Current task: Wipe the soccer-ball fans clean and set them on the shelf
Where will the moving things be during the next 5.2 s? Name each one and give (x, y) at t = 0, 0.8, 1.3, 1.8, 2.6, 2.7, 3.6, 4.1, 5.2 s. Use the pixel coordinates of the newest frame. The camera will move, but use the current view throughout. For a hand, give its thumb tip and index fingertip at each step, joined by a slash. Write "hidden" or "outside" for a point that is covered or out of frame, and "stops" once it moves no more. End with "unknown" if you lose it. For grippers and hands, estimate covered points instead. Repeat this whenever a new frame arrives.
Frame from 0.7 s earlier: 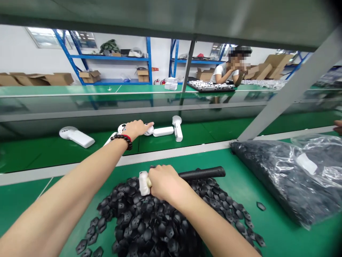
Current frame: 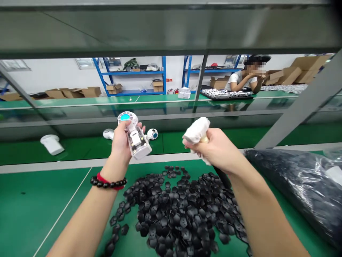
cloth-wrapped mallet with black handle: (197, 131) (192, 138) (191, 141) (183, 142) (178, 151) (163, 174) (151, 180) (183, 135) (165, 189)
white soccer-ball fan: hidden (159, 154) (159, 154) (146, 149) (140, 153) (157, 138) (179, 131) stops
white soccer-ball fan: (108, 134) (108, 134) (108, 134) (108, 134) (108, 134) (108, 134) (125, 142) (139, 149) (111, 155)
black pentagon patch: hidden (170, 156) (167, 155) (162, 148) hidden hidden hidden hidden hidden
left hand: (134, 121)/(137, 120) (164, 166)/(170, 137) (178, 163)/(169, 139) (168, 153)/(148, 126) (163, 140)/(147, 125) (160, 121)/(158, 122) unknown
right hand: (182, 144)/(187, 145) (163, 168)/(179, 154) (165, 168)/(176, 157) (174, 149)/(173, 136) (182, 158)/(180, 154) (175, 177)/(173, 178) (165, 183)/(160, 181) (178, 145)/(175, 146) (155, 158)/(147, 143)

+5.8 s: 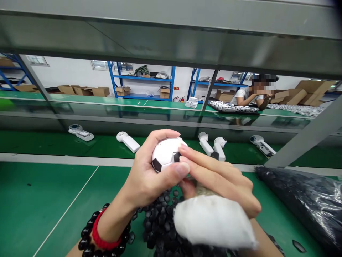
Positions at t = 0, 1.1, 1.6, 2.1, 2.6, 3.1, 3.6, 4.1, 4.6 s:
cloth-wrapped mallet with black handle: (214, 223) (229, 230) (298, 156) (208, 141) (177, 181) (160, 196) (187, 154) (225, 145) (220, 144)
white soccer-ball fan: (168, 156) (166, 160) (171, 161) (181, 165) (177, 149) (189, 144) stops
white soccer-ball fan: (128, 141) (128, 141) (128, 141) (128, 141) (128, 141) (166, 145) (147, 131) (159, 157) (168, 155)
left hand: (184, 163)/(179, 137) (184, 167)/(177, 142) (188, 165)/(177, 141) (191, 163)/(176, 144) (179, 132)/(173, 127) (164, 132)/(159, 131) (135, 120)/(139, 121) (149, 150)/(164, 132) (159, 153)/(173, 129)
right hand: (182, 172)/(179, 164) (188, 172)/(185, 164) (222, 156)/(216, 143) (203, 150)/(205, 148) (190, 184)/(187, 188) (174, 197)/(168, 197) (184, 164)/(188, 167) (189, 157)/(193, 153) (186, 158)/(198, 153)

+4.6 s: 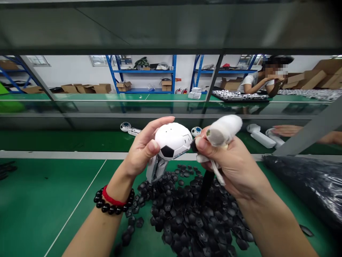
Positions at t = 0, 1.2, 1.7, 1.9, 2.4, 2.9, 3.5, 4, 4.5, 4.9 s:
cloth-wrapped mallet with black handle: (224, 131) (209, 140) (204, 145) (208, 152) (261, 122) (222, 128) (173, 181) (170, 183) (177, 165) (213, 155)
white soccer-ball fan: (170, 145) (172, 148) (170, 149) (170, 147) (176, 151) (199, 138) (212, 134) (232, 136) stops
white soccer-ball fan: (130, 129) (130, 129) (130, 129) (130, 129) (130, 129) (130, 129) (130, 129) (180, 128) (186, 120) (181, 143)
black pentagon patch: (194, 146) (183, 155) (179, 153) (180, 148) (182, 146) (191, 133) hidden hidden hidden hidden
left hand: (160, 142)/(173, 119) (199, 172)/(186, 133) (187, 161)/(183, 135) (186, 156)/(182, 135) (188, 152)/(180, 139) (199, 150)/(183, 124) (197, 119)/(194, 120) (166, 126)/(162, 126) (172, 116)/(167, 114) (189, 152)/(173, 124)
right hand: (187, 147)/(201, 142) (179, 165)/(190, 157) (179, 163)/(190, 161) (196, 175)/(190, 157) (221, 133)/(220, 125) (224, 129)/(222, 129) (186, 185)/(180, 180) (181, 188)/(175, 183) (190, 170)/(185, 170) (211, 146)/(202, 149)

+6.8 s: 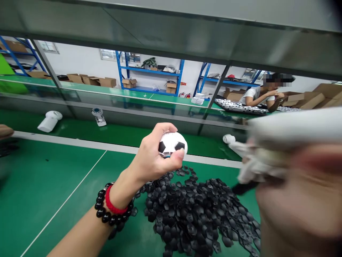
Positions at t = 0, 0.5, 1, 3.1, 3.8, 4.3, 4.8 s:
cloth-wrapped mallet with black handle: (295, 130) (201, 135) hidden (164, 163) (212, 131) (222, 175) (196, 179)
white soccer-ball fan: (173, 145) (175, 148) (178, 148) (187, 135) stops
white soccer-ball fan: (99, 116) (99, 116) (99, 116) (130, 117) (154, 134) (179, 140) (173, 135)
black pentagon patch: (180, 146) (184, 149) (186, 147) hidden hidden hidden hidden
black pentagon patch: hidden hidden hidden hidden (193, 138) (191, 137) (186, 134)
left hand: (184, 151)/(175, 134) (186, 155)/(173, 139) (190, 156)/(175, 140) (124, 115)/(126, 118) (164, 127)/(158, 123) (184, 156)/(174, 124) (182, 151)/(171, 122)
right hand: (239, 136)/(224, 132) (208, 140)/(207, 138) unknown

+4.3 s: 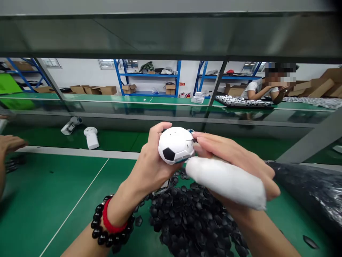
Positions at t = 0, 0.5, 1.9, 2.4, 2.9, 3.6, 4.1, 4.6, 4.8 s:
cloth-wrapped mallet with black handle: (226, 183) (198, 188) (208, 148) hidden hidden (162, 183) (161, 189) (181, 154) (198, 142)
white soccer-ball fan: (175, 147) (168, 142) (164, 158) (166, 159) (168, 161) (170, 141) (178, 139) stops
white soccer-ball fan: (91, 137) (91, 137) (91, 137) (91, 137) (91, 137) (91, 137) (142, 141) (147, 139) (163, 140)
black pentagon patch: (190, 140) (184, 139) (179, 163) (181, 152) (184, 157) hidden hidden hidden hidden
left hand: (185, 161)/(172, 128) (182, 156)/(168, 127) (185, 169)/(172, 140) (187, 161)/(170, 140) (190, 164)/(171, 146) (171, 122)/(170, 125) (140, 133)/(134, 130) (138, 117)/(143, 127) (171, 134)/(159, 125)
right hand: (195, 150)/(193, 145) (180, 157)/(177, 138) (174, 163)/(188, 158) unknown

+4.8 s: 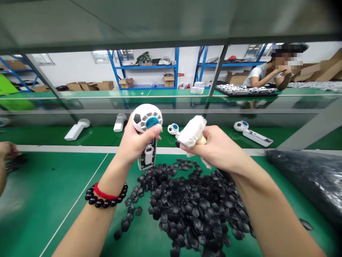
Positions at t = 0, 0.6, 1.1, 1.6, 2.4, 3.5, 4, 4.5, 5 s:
cloth-wrapped mallet with black handle: (192, 132) (225, 117) (228, 117) (221, 123) (193, 138) (202, 138) (203, 142) (206, 124) (276, 109)
white soccer-ball fan: (148, 130) (166, 131) (169, 132) (165, 129) (162, 133) (161, 151) (160, 148) (162, 144) (166, 141)
black pentagon patch: (178, 143) (197, 127) (194, 128) (185, 129) (167, 138) (167, 156) (164, 151) (171, 143) (176, 140)
left hand: (162, 124)/(152, 116) (184, 147)/(167, 111) (186, 150)/(171, 111) (180, 141)/(170, 113) (166, 167)/(164, 120) (182, 169)/(175, 141) (176, 166)/(168, 129) (176, 149)/(164, 121) (187, 151)/(162, 121)
right hand: (180, 147)/(190, 150) (184, 133)/(188, 125) (187, 131)/(191, 126) (179, 138)/(190, 137) (159, 146)/(174, 155) (158, 158)/(182, 156) (154, 148)/(179, 154) (192, 137)/(193, 122) (230, 126)/(230, 111)

